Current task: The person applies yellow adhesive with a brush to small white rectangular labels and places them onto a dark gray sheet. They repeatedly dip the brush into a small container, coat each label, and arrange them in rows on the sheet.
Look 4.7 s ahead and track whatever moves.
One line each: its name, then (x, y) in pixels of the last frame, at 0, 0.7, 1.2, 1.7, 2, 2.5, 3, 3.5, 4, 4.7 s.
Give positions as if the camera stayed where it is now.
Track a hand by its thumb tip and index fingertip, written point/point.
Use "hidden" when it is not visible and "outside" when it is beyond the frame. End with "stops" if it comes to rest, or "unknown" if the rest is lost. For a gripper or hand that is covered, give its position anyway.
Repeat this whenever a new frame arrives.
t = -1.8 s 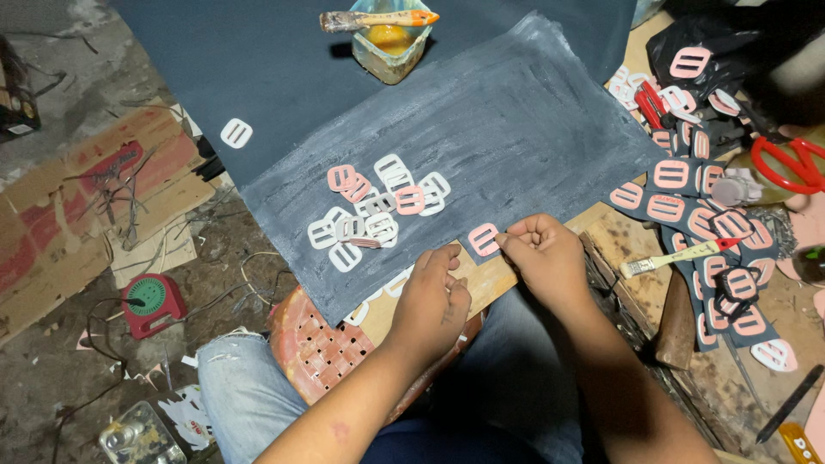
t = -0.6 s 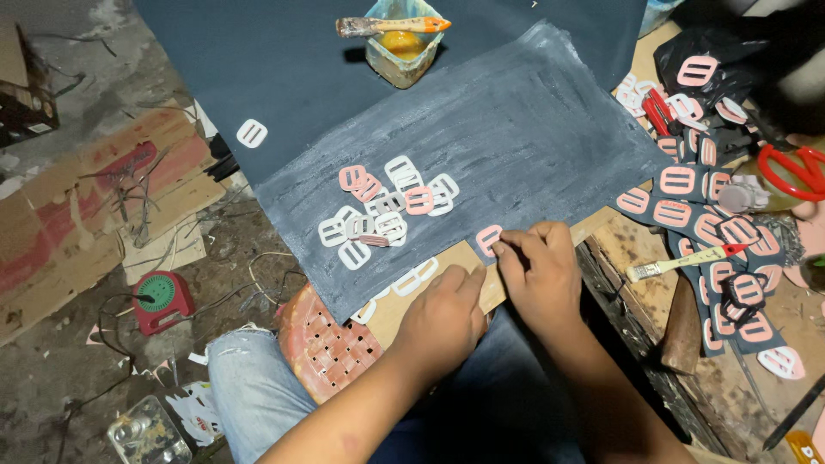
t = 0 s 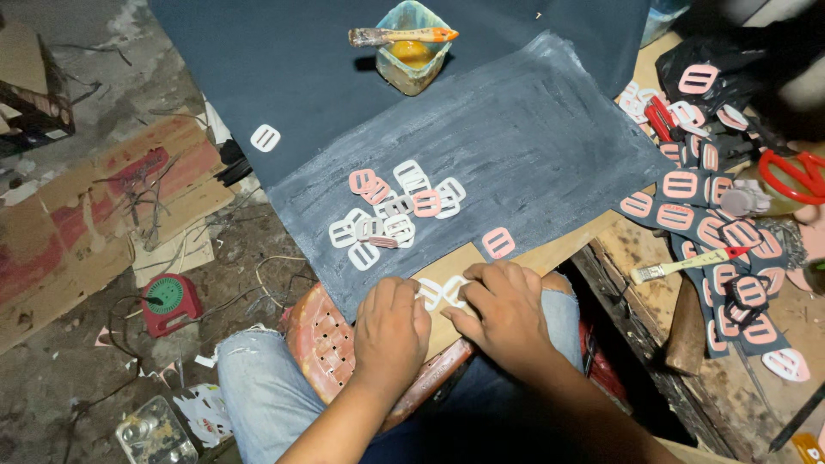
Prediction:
pink and white slotted buckle piece: (454, 290) (531, 246) (524, 231) (522, 232) (522, 232) (523, 229) (524, 231) (530, 228) stops
pink and white slotted buckle piece: (428, 293) (453, 283) (453, 283) (453, 283) (467, 291) (508, 294) (508, 295) (483, 299) (561, 223) (554, 218)
left hand: (419, 305)/(417, 285) (441, 307)/(448, 278) (434, 303)/(439, 279) (437, 305)/(444, 280) (450, 309)/(462, 275) (496, 313)/(514, 248) (492, 311)/(506, 254) (462, 305)/(468, 264) (470, 288)/(466, 267) (470, 295)/(466, 270)
right hand: (449, 313)/(462, 292) (551, 250)/(549, 242) (542, 232)/(540, 231) (540, 234)/(536, 233) (539, 233)/(535, 232) (536, 234)/(534, 233) (534, 232)/(538, 225) (502, 318)/(488, 301) (571, 231)/(569, 226) (567, 221)/(565, 221)

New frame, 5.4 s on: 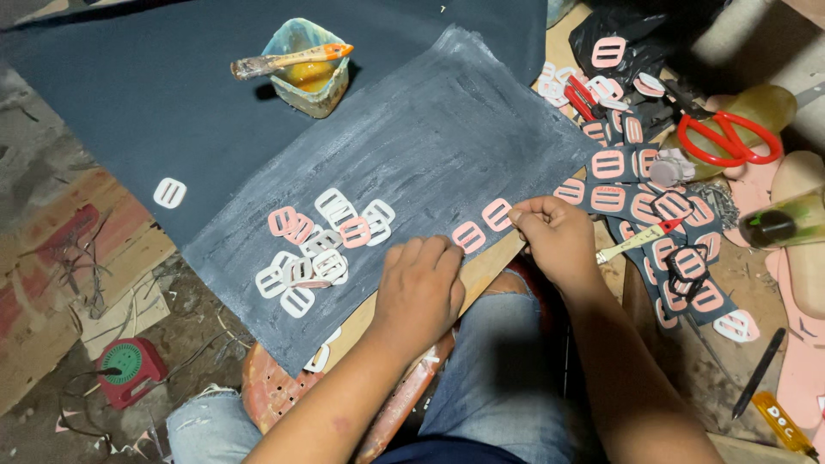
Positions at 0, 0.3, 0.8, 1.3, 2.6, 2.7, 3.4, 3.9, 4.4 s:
white slotted buckle piece: (317, 358) (317, 358) (317, 358) (317, 358) (347, 359) (376, 354) (411, 249) hidden hidden
left hand: (455, 279)/(461, 251) (478, 262)/(485, 223) (496, 265)/(493, 217) (453, 360)/(449, 333) (309, 297)/(297, 280) (315, 309)/(302, 293) (333, 282)/(303, 252) (364, 214)/(330, 168) (366, 222)/(333, 174)
right hand: (514, 212)/(512, 213) (513, 213)/(511, 215) (515, 219)/(513, 209) (505, 237)/(508, 229) (370, 357)/(361, 324) (394, 348)/(389, 315) (425, 228)/(434, 209) (371, 216)/(365, 162) (367, 223)/(357, 174)

